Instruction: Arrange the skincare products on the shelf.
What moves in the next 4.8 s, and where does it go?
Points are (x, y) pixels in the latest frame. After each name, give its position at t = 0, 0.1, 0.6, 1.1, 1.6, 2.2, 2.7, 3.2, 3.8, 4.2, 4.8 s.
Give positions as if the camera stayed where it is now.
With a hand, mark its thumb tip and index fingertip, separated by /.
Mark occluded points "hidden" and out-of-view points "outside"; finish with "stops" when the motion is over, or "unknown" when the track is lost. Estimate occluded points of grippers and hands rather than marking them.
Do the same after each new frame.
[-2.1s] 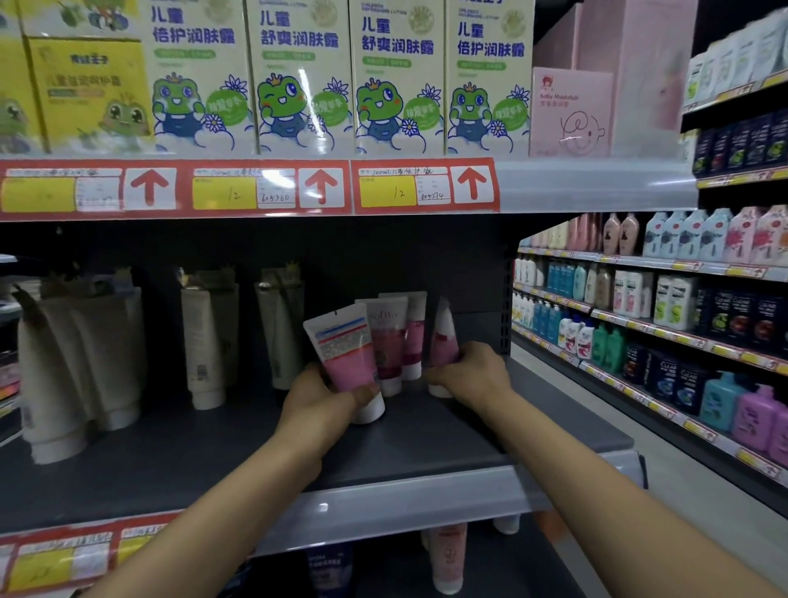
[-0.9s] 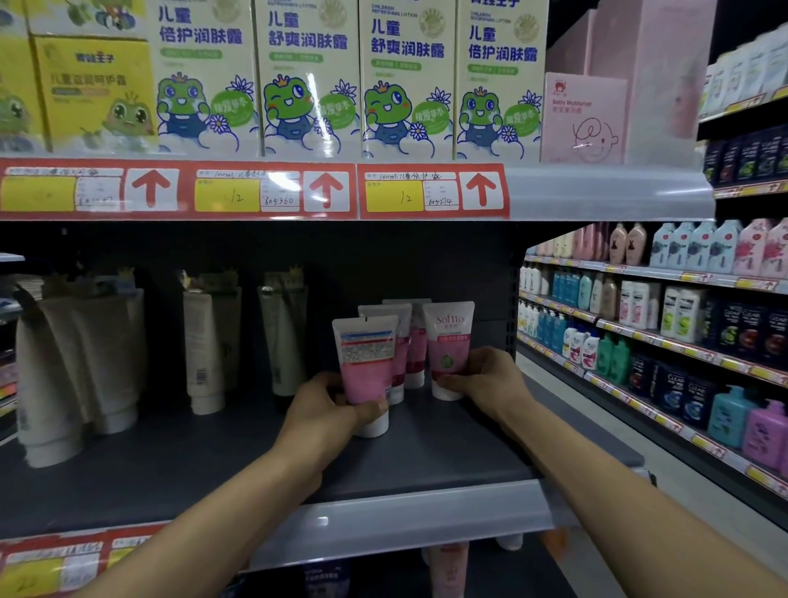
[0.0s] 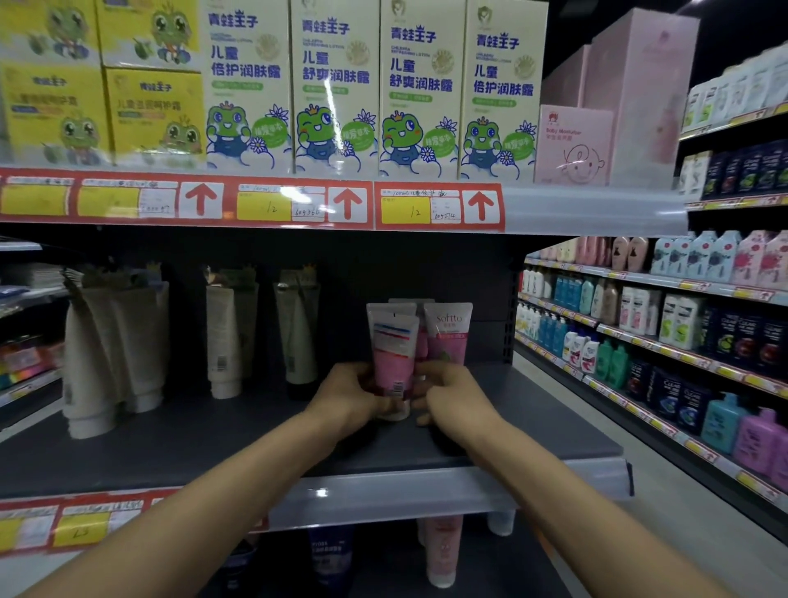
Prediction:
pink and white tube with blue dot: (394, 361) (395, 361) (401, 361) (401, 359) (413, 357) (417, 354) stops
left hand: (400, 411)/(391, 378) (397, 411)/(385, 374) (395, 401)/(386, 374) (405, 396)/(386, 378) (410, 391)/(404, 375) (415, 385)/(406, 374) (418, 389)/(409, 385) (310, 380)/(307, 372) (264, 386)/(273, 369) (273, 384)/(286, 365) (281, 377)/(276, 359)
right hand: (430, 397)/(401, 384) (431, 397)/(404, 382) (429, 399)/(409, 379) (418, 398)/(410, 376) (411, 396)/(416, 377) (416, 387)/(421, 378) (423, 392)/(427, 382) (345, 377)/(352, 357) (278, 370)/(311, 358) (288, 373)/(287, 367) (287, 381)/(296, 356)

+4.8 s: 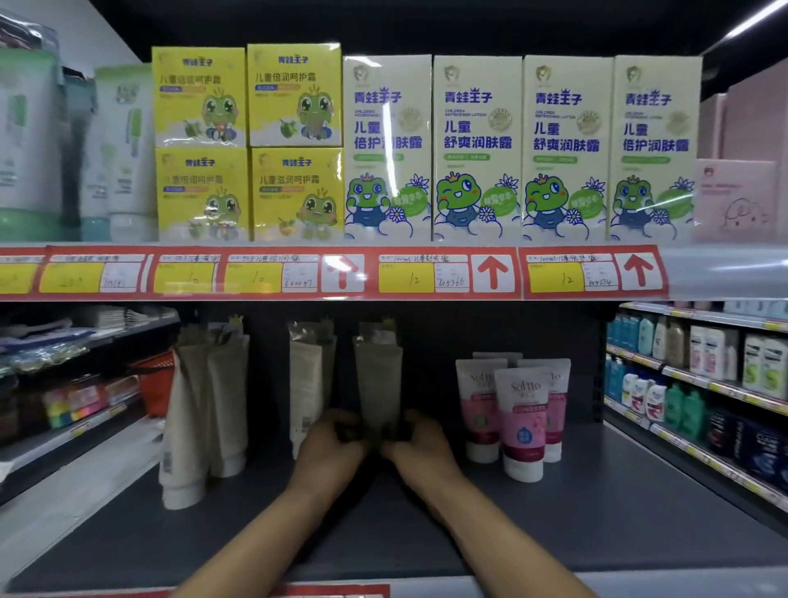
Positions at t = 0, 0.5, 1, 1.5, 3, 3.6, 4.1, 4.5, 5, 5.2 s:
cream tube with green label: (305, 396) (305, 396) (305, 396) (305, 396) (304, 390) (286, 396) (289, 401) (287, 402) (292, 401) (293, 400)
left hand: (369, 440)/(361, 419) (389, 424)/(370, 412) (375, 439)/(370, 411) (376, 429)/(365, 410) (313, 423)/(308, 401) (288, 423)/(283, 413) (285, 437)/(284, 434) (277, 445)/(276, 442) (277, 466)/(293, 450) (280, 460)/(296, 445)
right hand: (375, 445)/(381, 415) (371, 452)/(377, 417) (369, 448)/(385, 417) (376, 452)/(383, 431) (302, 436)/(307, 415) (304, 436)/(304, 421) (294, 445)/(298, 430) (286, 455)/(299, 440) (291, 456)/(310, 446) (298, 455)/(318, 442)

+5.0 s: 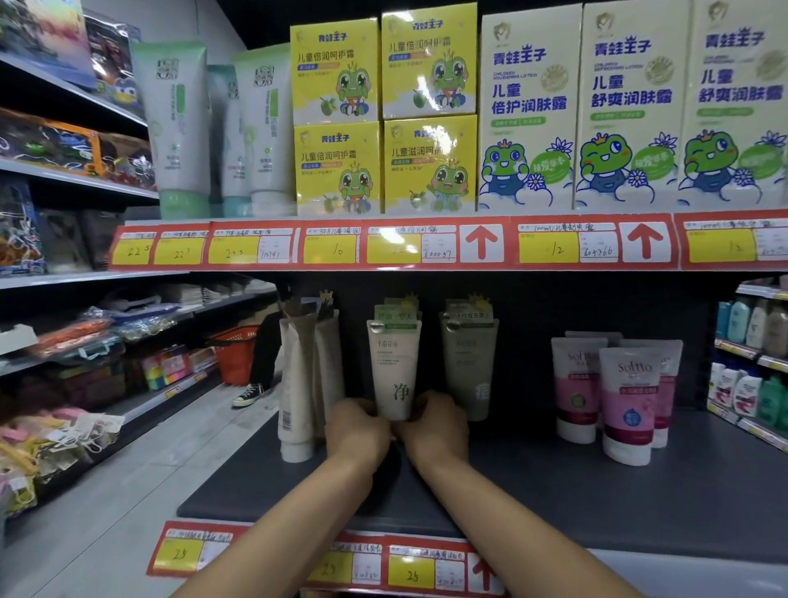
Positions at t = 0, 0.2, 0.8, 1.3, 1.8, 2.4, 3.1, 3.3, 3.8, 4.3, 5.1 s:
cream tube with green label: (394, 372) (395, 372) (358, 373) stops
beige tube with orange label: (297, 388) (297, 388) (297, 388) (298, 383) (360, 394) (374, 394) stops
beige tube with orange label: (330, 371) (330, 371) (330, 371) (330, 371) (330, 371) (330, 371) (324, 369) (323, 371) (318, 374) (314, 377) (289, 378)
left hand: (377, 432)/(389, 418) (380, 426)/(394, 414) (258, 433)/(274, 422) (230, 420)/(245, 402) (275, 413)/(275, 397) (291, 404)/(288, 378) (298, 404)/(306, 379) (302, 402)/(306, 379) (293, 421)/(302, 397) (321, 410)/(305, 408) (280, 422)/(295, 392)
right hand: (387, 424)/(401, 416) (391, 424)/(409, 413) (277, 449)/(319, 411) (275, 421)/(312, 407) (334, 440)/(363, 417) (265, 465)/(290, 423) (298, 400)/(332, 390) (310, 401)/(336, 394) (313, 424)/(338, 402) (313, 425)/(336, 403) (288, 420)/(312, 398)

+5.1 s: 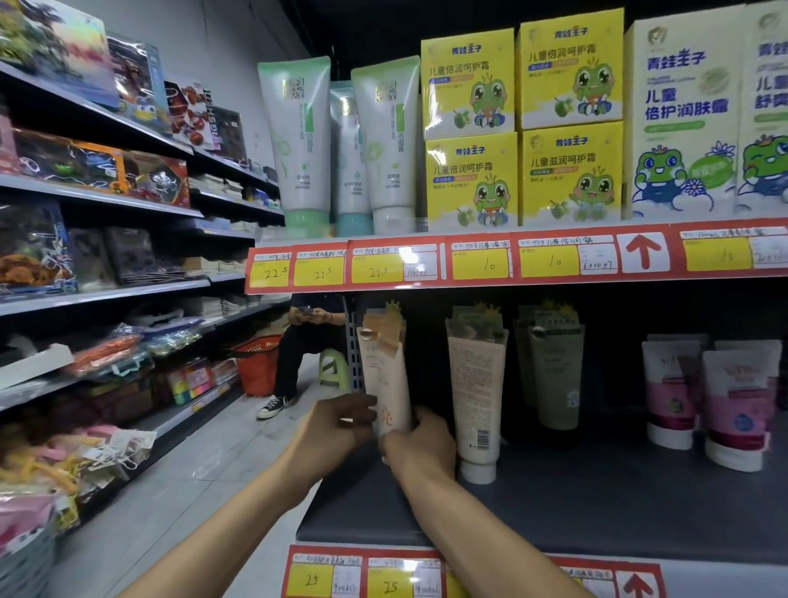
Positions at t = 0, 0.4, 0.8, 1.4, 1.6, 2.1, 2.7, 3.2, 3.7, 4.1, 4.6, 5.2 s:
beige tube with orange label: (478, 408) (478, 408) (478, 408) (478, 408) (478, 408) (477, 406) (435, 416) (434, 415) (408, 421) (394, 418) (387, 413) (386, 412)
left hand: (368, 437)/(379, 406) (377, 440)/(391, 425) (379, 434)/(383, 421) (378, 437)/(380, 423) (353, 425)/(358, 425) (433, 459)/(431, 424) (454, 501)/(443, 443) (455, 465)/(420, 437) (420, 466)/(398, 439) (401, 464)/(389, 440) (388, 457)/(379, 435) (484, 426)/(462, 386)
right hand: (382, 435)/(397, 411) (383, 436)/(405, 418) (383, 437)/(395, 414) (387, 433)/(404, 420) (385, 439)/(396, 425) (481, 460)/(488, 425) (450, 477)/(462, 443) (451, 463)/(453, 420) (418, 487)/(423, 443) (393, 479)/(411, 443) (385, 472)/(408, 444) (602, 441)/(602, 381)

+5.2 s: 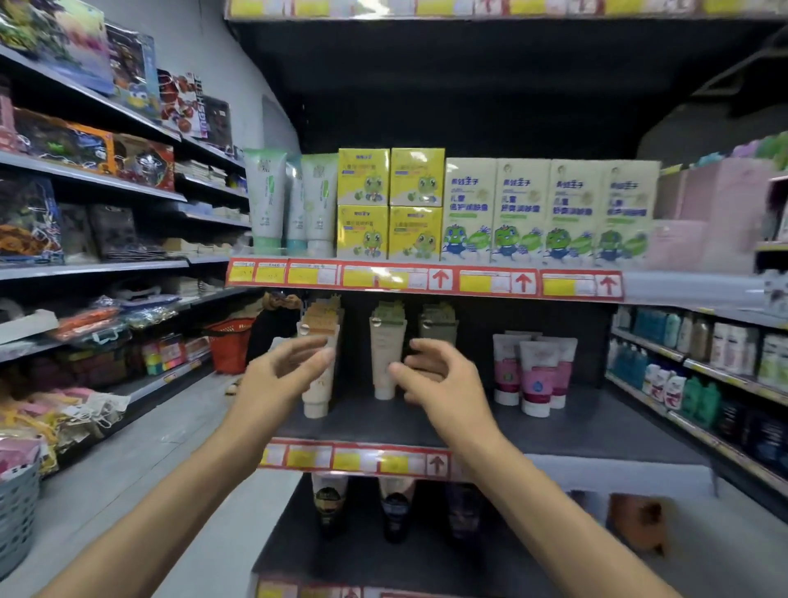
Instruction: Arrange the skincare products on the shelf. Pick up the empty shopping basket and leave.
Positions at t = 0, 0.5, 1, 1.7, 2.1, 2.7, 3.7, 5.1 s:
left hand: (332, 353)/(332, 339) (395, 502)/(415, 449) outside/(490, 581) outside/(505, 555) outside outside outside/(241, 534) unknown
right hand: (389, 366)/(407, 343) (676, 576)/(654, 483) outside outside outside outside unknown

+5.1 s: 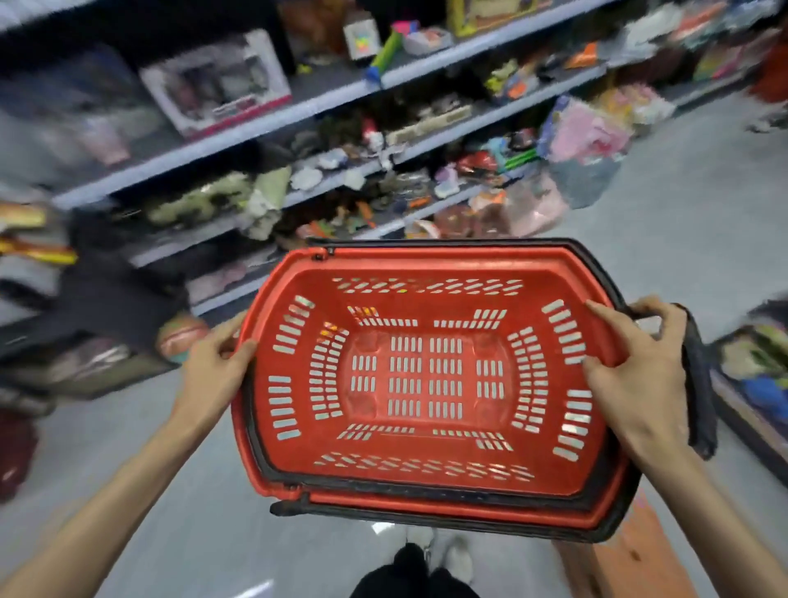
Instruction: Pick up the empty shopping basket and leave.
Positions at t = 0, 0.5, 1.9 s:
red plastic shopping basket: (437, 388) (209, 427) (123, 503)
left hand: (260, 337)/(266, 305) outside outside
right hand: (594, 361)/(591, 306) (307, 325)/(282, 293) (132, 427)/(110, 433)

